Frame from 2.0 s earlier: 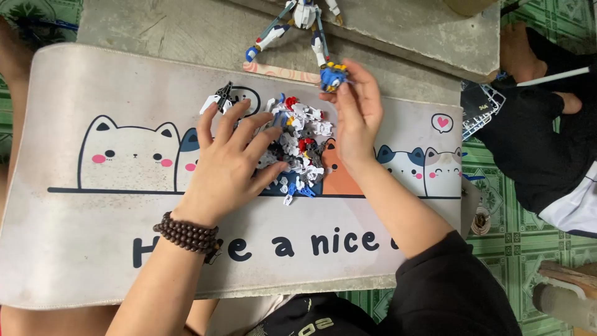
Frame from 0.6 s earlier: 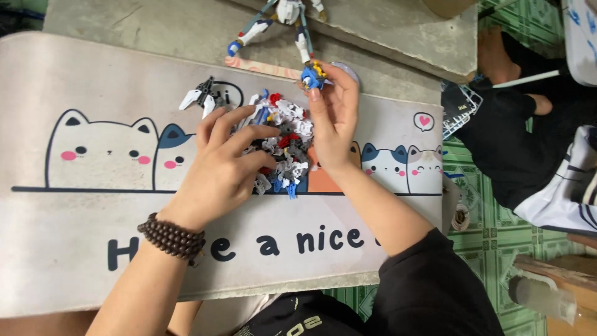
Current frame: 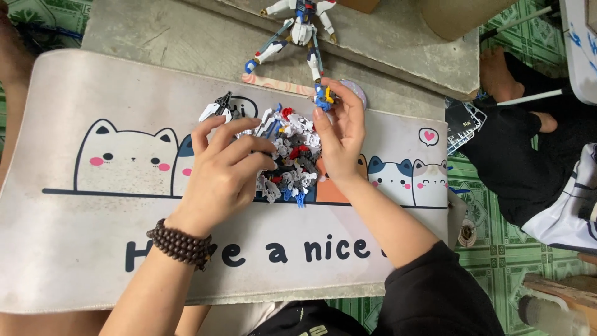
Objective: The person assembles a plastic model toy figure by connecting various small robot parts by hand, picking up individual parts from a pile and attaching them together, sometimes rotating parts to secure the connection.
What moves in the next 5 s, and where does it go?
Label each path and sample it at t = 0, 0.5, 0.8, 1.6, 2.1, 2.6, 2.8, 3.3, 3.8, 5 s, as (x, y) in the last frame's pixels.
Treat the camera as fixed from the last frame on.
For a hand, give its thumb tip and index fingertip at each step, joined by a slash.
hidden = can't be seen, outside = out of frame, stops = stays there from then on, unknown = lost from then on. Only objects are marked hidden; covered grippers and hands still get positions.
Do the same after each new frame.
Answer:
blue and yellow robot torso assembly: (324, 97) (322, 97) (323, 97) (311, 110) (307, 106) (303, 108) (303, 109) (303, 110) (267, 157) (273, 156)
small blue armor piece: hidden hidden (238, 186) (238, 186) (238, 186) (238, 186) (239, 183) (232, 171) (250, 161) (263, 158)
white armor shell piece: hidden hidden hidden (270, 195) (270, 195) (270, 195) (270, 216) (288, 217) stops
left hand: (257, 164)/(268, 168) (256, 162)/(271, 152) (239, 157)/(239, 168) (210, 153)/(233, 137) (230, 178)/(244, 170) (252, 194)/(237, 165) (247, 190)/(236, 166) (238, 180)/(224, 159) (247, 176)/(242, 151) (259, 170)/(264, 144)
right hand: (316, 114)/(331, 87) (313, 114)/(326, 83) (313, 115)/(329, 80) (299, 126)/(309, 94) (297, 124)/(314, 91) (293, 131)/(309, 102) (294, 134)/(309, 104) (298, 129)/(308, 95) (263, 169)/(265, 146) (270, 166)/(275, 142)

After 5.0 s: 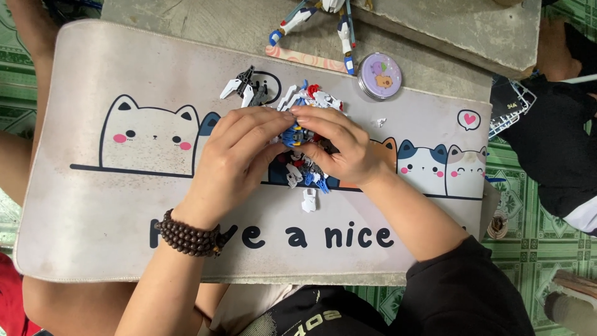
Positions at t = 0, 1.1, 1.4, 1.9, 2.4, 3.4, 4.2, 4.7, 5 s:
left hand: (284, 150)/(291, 122) (291, 147)/(293, 111) (287, 140)/(292, 119) (289, 138)/(294, 121) (292, 139)/(297, 120) (289, 134)/(298, 111) (281, 139)/(290, 127) stops
right hand: (295, 145)/(302, 120) (300, 154)/(301, 119) (302, 155)/(301, 118) (305, 155)/(299, 116) (311, 149)/(294, 112) (316, 138)/(304, 114) (302, 148)/(312, 115) (297, 146)/(304, 119) (296, 146)/(303, 119)

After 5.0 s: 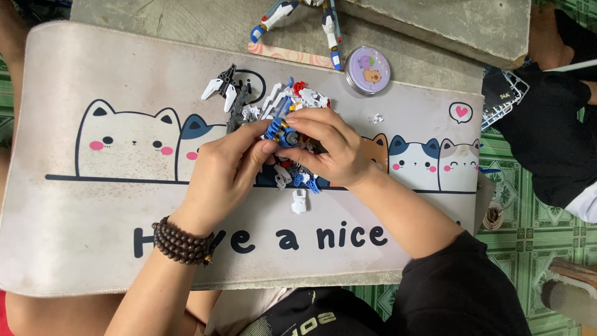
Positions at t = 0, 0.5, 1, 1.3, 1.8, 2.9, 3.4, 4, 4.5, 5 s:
blue and yellow robot torso assembly: (288, 135) (288, 132) (289, 138) (291, 152) (274, 134) (279, 150) (280, 146) (275, 142) (258, 134) (252, 130)
small blue armor piece: (274, 130) (282, 135) (285, 140) (288, 153) (275, 144) (280, 157) (281, 154) (276, 153) (265, 144) (257, 140)
left hand: (267, 141)/(273, 125) (275, 147)/(279, 119) (282, 154)/(271, 111) (286, 164)/(287, 145) (281, 160)/(271, 108) (282, 166)/(275, 126) (288, 163)/(279, 119) (285, 165)/(272, 104) (276, 156)/(256, 111) (276, 148)/(256, 100)
right hand: (281, 147)/(286, 119) (281, 143)/(291, 116) (280, 150)/(289, 126) (291, 159)/(302, 155) (291, 160)/(290, 143) (283, 153)/(282, 142) (290, 157)/(281, 130) (294, 150)/(295, 119) (329, 127)/(319, 104) (322, 113)/(315, 99)

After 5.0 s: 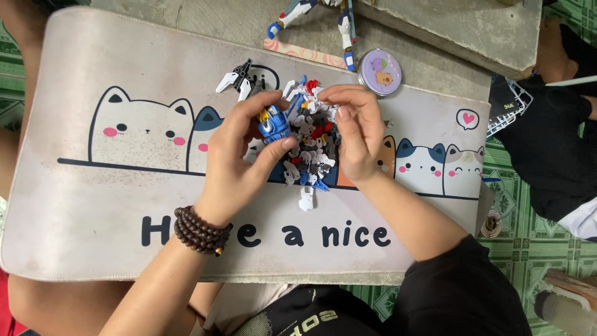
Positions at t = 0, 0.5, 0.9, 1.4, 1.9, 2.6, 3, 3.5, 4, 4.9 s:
blue and yellow robot torso assembly: (273, 125) (273, 149) (270, 142) (262, 141) (265, 139) (164, 97) (211, 112) stops
small blue armor piece: (277, 135) (277, 159) (264, 149) (265, 144) (273, 142) (175, 99) (224, 110) stops
left hand: (295, 145)/(279, 96) (295, 152)/(277, 122) (284, 143)/(273, 124) (286, 139)/(272, 110) (284, 143)/(275, 97) (198, 100)/(160, 69) (233, 271)/(239, 258) unknown
right hand: (341, 112)/(334, 99) (366, 95)/(358, 89) (449, 88)/(439, 80) (327, 119)/(339, 85) (320, 129)/(307, 99) (348, 112)/(339, 91) (348, 108)/(340, 84) (347, 101)/(337, 83) (359, 99)/(345, 88) (283, 143)/(282, 133)

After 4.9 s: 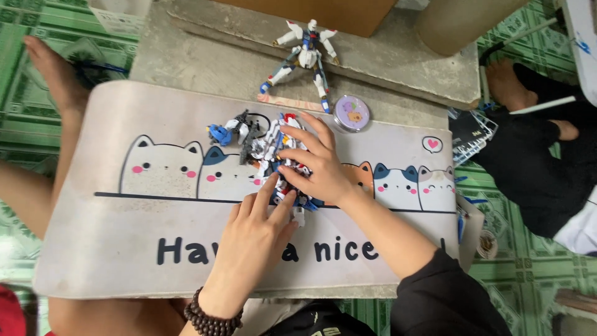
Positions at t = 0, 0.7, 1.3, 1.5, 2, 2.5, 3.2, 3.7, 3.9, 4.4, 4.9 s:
white and grey robot part: hidden hidden (255, 177) (255, 177) (255, 177) (256, 173) (259, 172) (258, 173) (256, 171) (286, 157) (318, 141)
small dark grey joint piece: hidden hidden hidden hidden hidden hidden (306, 143) (299, 149) (297, 153) (295, 164) (328, 143)
left hand: (287, 226)/(289, 190) (295, 221)/(289, 184) (272, 202)/(245, 157) (267, 192)/(234, 150) (256, 189)/(237, 162) (254, 180)/(245, 170) (252, 180)/(251, 165) (249, 183)/(249, 166) (246, 181)/(246, 163) (279, 165)/(277, 150) (304, 150)/(305, 144)
right hand: (281, 168)/(280, 160) (310, 141)/(307, 142) (308, 145)/(306, 143) (315, 140)/(314, 137) (318, 138)/(317, 132) (314, 136)/(314, 126) (302, 148)/(310, 130) (298, 154)/(305, 138) (296, 158)/(301, 143) (301, 174)/(300, 166) (330, 147)/(339, 136)

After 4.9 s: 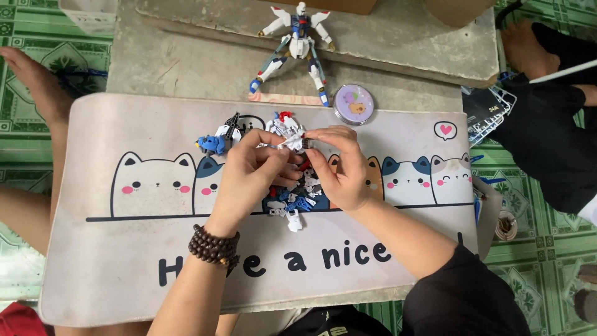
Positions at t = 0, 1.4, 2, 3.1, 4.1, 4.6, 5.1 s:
white and grey robot part: (291, 143) (275, 150) (277, 153) (288, 159) (290, 155) (289, 158) (281, 141)
small dark grey joint piece: (304, 143) (284, 149) (285, 153) (291, 161) (292, 160) (292, 159) (289, 144)
left hand: (281, 151)/(282, 144) (274, 157)/(281, 156) (275, 156)/(283, 160) (284, 161)/(298, 159) (287, 158)/(298, 155) (282, 160)/(295, 148) (271, 150)/(283, 136)
right hand: (308, 146)/(315, 134) (286, 152)/(283, 140) (286, 155)/(284, 144) (291, 164)/(286, 145) (300, 157)/(286, 136) (296, 155)/(286, 141) (301, 153)/(293, 138)

